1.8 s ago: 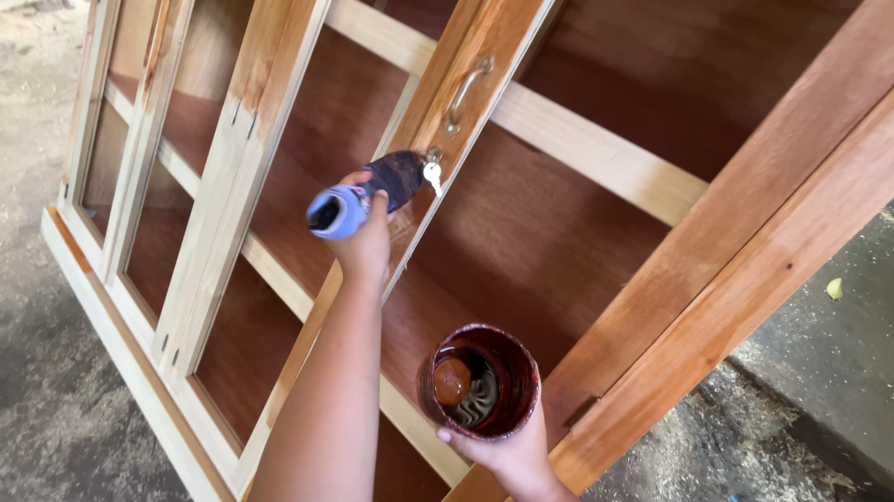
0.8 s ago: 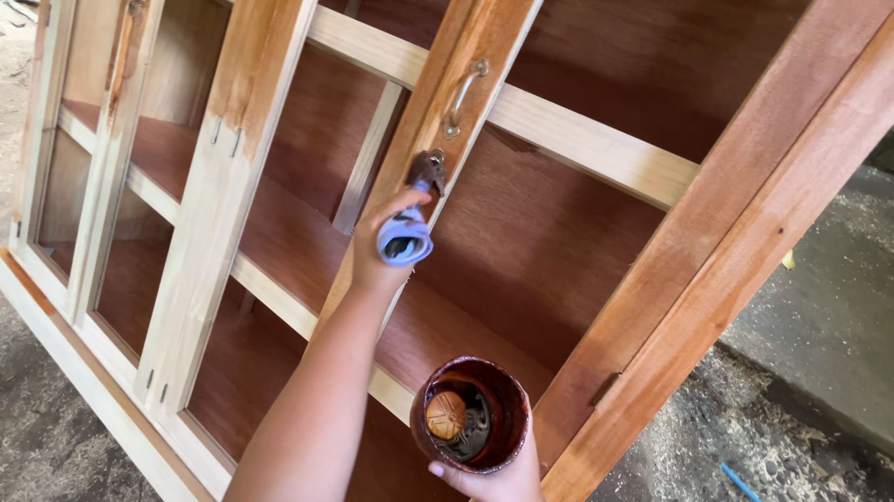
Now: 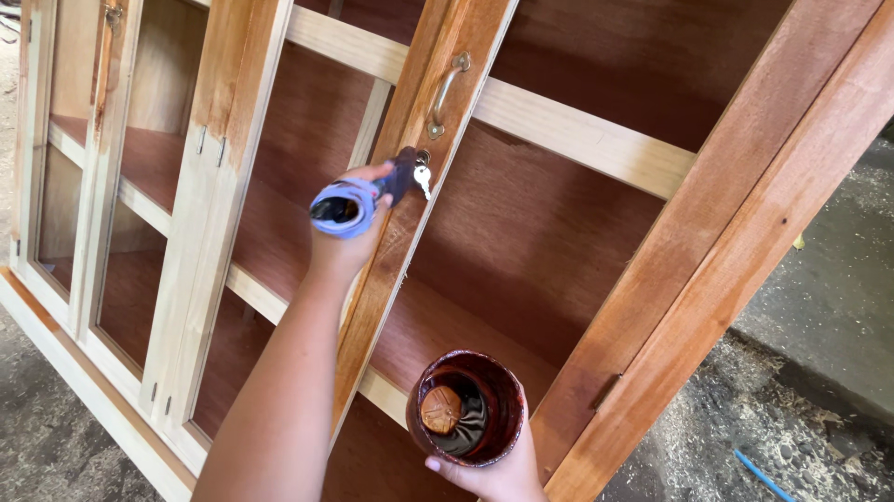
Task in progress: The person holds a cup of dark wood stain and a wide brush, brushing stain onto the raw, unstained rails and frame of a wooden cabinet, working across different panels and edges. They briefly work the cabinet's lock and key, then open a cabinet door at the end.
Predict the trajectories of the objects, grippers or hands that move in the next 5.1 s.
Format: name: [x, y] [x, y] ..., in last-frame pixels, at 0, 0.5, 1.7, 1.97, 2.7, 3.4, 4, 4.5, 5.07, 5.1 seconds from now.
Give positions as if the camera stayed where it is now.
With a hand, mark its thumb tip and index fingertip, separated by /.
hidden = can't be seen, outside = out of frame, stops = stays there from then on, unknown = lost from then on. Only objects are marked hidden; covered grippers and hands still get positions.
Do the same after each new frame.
dark red cup of wood stain: [467, 410] [469, 412] outside outside outside outside outside outside outside [136, 491]
brush wrapped in a blue sock: [367, 195] [353, 175] [283, 483] [215, 482] outside [213, 456] outside outside [84, 344] [83, 332]
left hand: [387, 199]/[383, 172] [380, 180]/[374, 153] [291, 483]/[294, 462] [247, 491]/[246, 457] outside [204, 457]/[220, 431] outside/[194, 476] outside [63, 347]/[107, 310] [65, 334]/[105, 302]
right hand: [433, 464]/[477, 375] [432, 463]/[482, 373] outside/[405, 498] outside outside outside/[334, 457] outside outside outside/[188, 464] outside/[196, 454]

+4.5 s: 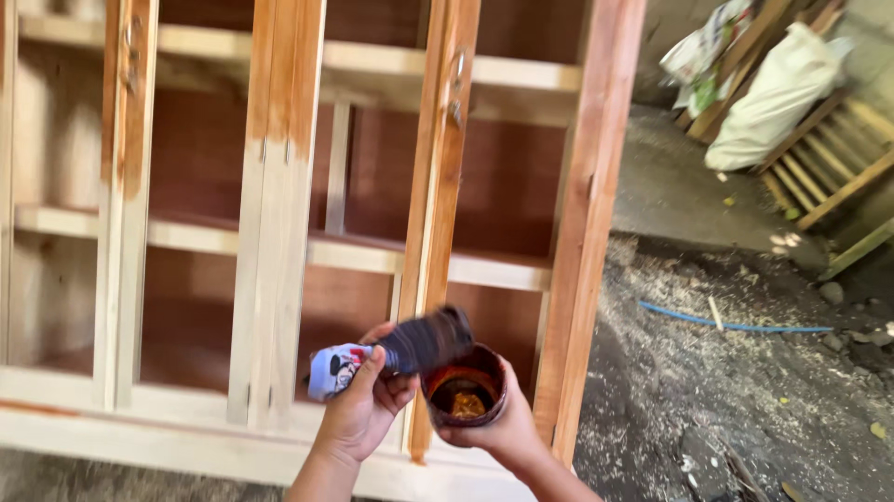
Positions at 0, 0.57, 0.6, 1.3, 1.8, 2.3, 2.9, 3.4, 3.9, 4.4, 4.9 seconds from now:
dark red cup of wood stain: [464, 388] [405, 303] [405, 298] [451, 336] [381, 245] [372, 185] [381, 175] [380, 179] [379, 179] [377, 183] [374, 193]
brush wrapped in a blue sock: [388, 356] [317, 248] [309, 245] [349, 311] [323, 269] [322, 209] [333, 196] [332, 202] [333, 201] [332, 207] [326, 215]
small silver keys: [455, 114] [455, 114] [455, 114] [455, 114] [455, 114] [460, 130] [460, 134] [461, 139] [461, 144] stops
left hand: [378, 348]/[387, 326] [314, 246]/[316, 229] [306, 243]/[309, 228] [364, 309]/[367, 302] [345, 242]/[378, 238] [338, 182]/[357, 172] [347, 168]/[364, 160] [348, 176]/[365, 167] [349, 175]/[365, 166] [350, 181]/[366, 172] [345, 188]/[362, 180]
right hand: [442, 435]/[472, 353] [376, 337]/[421, 280] [374, 332]/[420, 277] [412, 356]/[470, 326] [339, 258]/[398, 207] [455, 142]/[474, 132] [454, 133]/[462, 132] [454, 134]/[457, 142] [467, 142]/[454, 132] [448, 212]/[474, 223] [438, 221]/[457, 231]

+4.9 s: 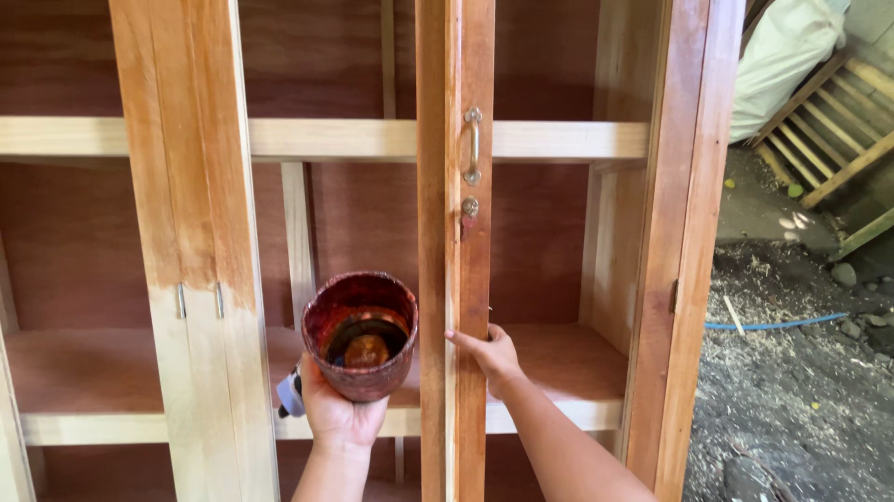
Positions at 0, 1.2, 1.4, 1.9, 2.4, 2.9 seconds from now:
dark red cup of wood stain: [360, 335] [382, 437] [391, 433] [379, 480] outside outside
brush wrapped in a blue sock: [291, 393] [303, 477] [311, 471] outside outside outside
wooden cabinet door frame with handle: [472, 282] [484, 321] [489, 326] [495, 399] [576, 458] outside
left hand: [314, 339]/[339, 316] [336, 430]/[362, 415] [343, 427]/[369, 413] [335, 474]/[369, 457] outside outside
right hand: [450, 332]/[472, 326] [480, 440]/[485, 457] [490, 448]/[490, 461] outside/[501, 487] outside outside

